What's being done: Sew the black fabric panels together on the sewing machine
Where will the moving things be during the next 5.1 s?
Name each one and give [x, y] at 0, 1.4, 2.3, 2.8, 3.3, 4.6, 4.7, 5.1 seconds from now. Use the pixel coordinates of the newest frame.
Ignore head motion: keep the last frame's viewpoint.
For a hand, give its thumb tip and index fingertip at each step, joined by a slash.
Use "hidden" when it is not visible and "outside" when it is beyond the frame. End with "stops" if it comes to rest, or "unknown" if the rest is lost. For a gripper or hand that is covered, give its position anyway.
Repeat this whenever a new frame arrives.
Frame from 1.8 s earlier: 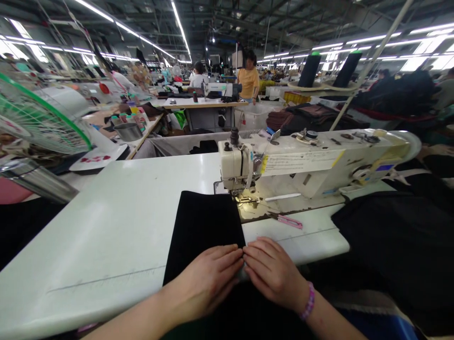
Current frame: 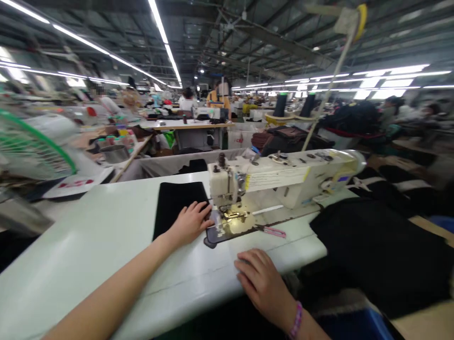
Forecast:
black fabric panel: [181, 206] [175, 190] stops
black fabric panel: [379, 247] [368, 238] [232, 302] [141, 199] [195, 288] [198, 278] [200, 285] [218, 276]
left hand: [209, 218]/[210, 207] [240, 270]/[247, 246] [207, 251]/[203, 251] unknown
right hand: [240, 274]/[233, 268] [390, 220]/[391, 215] [290, 275]/[263, 242] [270, 215]/[259, 198] [235, 277]/[246, 292] [231, 242]/[229, 242] [237, 256]/[229, 257] [260, 245]/[264, 239]

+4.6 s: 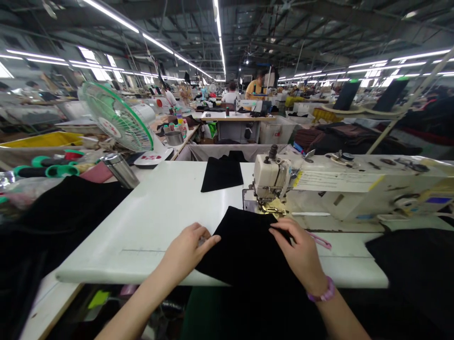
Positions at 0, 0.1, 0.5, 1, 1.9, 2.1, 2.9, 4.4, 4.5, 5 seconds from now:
black fabric panel: [245, 250] [250, 255] [268, 253] [276, 259] [269, 241] [270, 238] [262, 235] [216, 242] [228, 249] [234, 264]
left hand: [219, 235]/[210, 245] [223, 225]/[220, 234] [236, 220]/[227, 208] [239, 218]/[228, 213] [230, 212]/[228, 211] [230, 211]/[226, 212] [225, 209]/[210, 209] [237, 171]/[231, 173] [243, 186]/[239, 185] [251, 210]/[245, 205]
right hand: [275, 230]/[272, 230] [284, 244]/[276, 243] [312, 241]/[315, 237] [318, 245]/[322, 237] [324, 226]/[324, 219] [323, 227]/[324, 220] [317, 221]/[314, 217] [281, 273]/[284, 268] [277, 265]/[281, 267] [276, 277]/[272, 277]

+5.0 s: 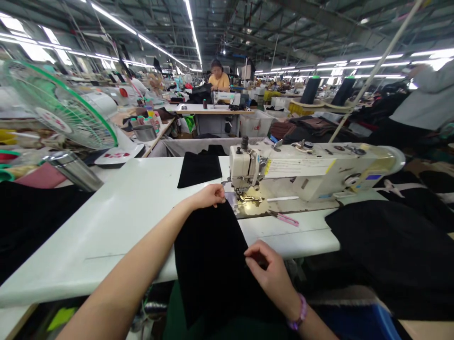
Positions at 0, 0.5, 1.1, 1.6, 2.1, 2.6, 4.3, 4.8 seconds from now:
black fabric panel: [211, 255] [211, 243] [214, 236] [216, 220] [215, 201] [211, 185] [202, 179] [202, 179]
black fabric panel: [390, 250] [390, 250] [390, 250] [390, 250] [390, 250] [390, 250] [261, 248] [240, 247]
left hand: [227, 202]/[221, 198] [230, 200]/[228, 195] [234, 196]/[233, 194] [241, 242]/[243, 246] [240, 231]/[244, 229] [235, 205]/[238, 205] [280, 236]/[266, 225] unknown
right hand: [250, 260]/[247, 260] [252, 257]/[246, 260] [255, 255]/[246, 254] [256, 257]/[245, 253] [248, 227]/[242, 228] [243, 209]/[238, 207] [332, 255]/[310, 216] unknown

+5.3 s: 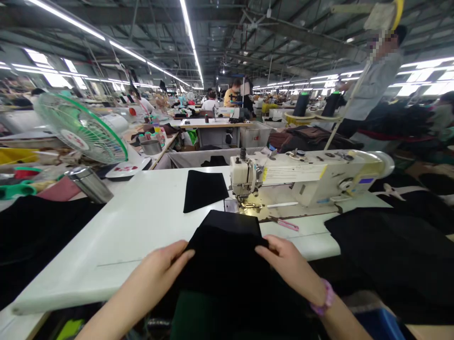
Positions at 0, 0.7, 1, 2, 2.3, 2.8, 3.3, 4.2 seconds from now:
black fabric panel: [227, 255] [228, 242] [226, 244] [225, 247] [224, 243] [233, 249] [207, 240] [218, 236]
right hand: [258, 247]/[259, 257] [253, 220]/[254, 223] [257, 222]/[261, 219] [270, 225]/[271, 223] [266, 223]/[267, 221] [264, 216]/[266, 217] [249, 261]/[249, 255] [258, 258]/[250, 262]

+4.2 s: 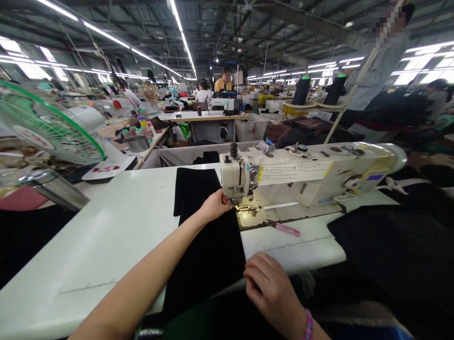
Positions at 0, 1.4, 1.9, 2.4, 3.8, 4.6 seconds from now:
black fabric panel: [206, 253] [204, 200] [201, 196] stops
black fabric panel: [397, 257] [405, 242] [377, 258] [286, 311] [218, 314] [220, 288]
left hand: [229, 207]/[229, 202] [232, 220]/[236, 221] [238, 229]/[247, 212] [246, 227]/[240, 218] unknown
right hand: [254, 275]/[245, 281] [353, 228]/[357, 235] unknown

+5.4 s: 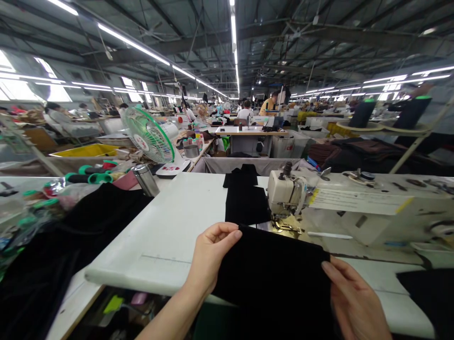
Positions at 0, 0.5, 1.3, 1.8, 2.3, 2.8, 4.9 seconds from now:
black fabric panel: [273, 279] [271, 282] [274, 283] [254, 265] [245, 280] [252, 265] [261, 201]
left hand: [243, 233]/[238, 231] [241, 234]/[234, 235] [241, 235]/[225, 235] [230, 227]/[213, 223] [267, 232]/[267, 230] [269, 221]/[270, 218] [312, 275]/[326, 236]
right hand: [322, 264]/[325, 259] [322, 265]/[325, 257] [321, 251]/[320, 254] [312, 259]/[312, 257] [289, 326]/[288, 324] [302, 302]/[292, 302] unknown

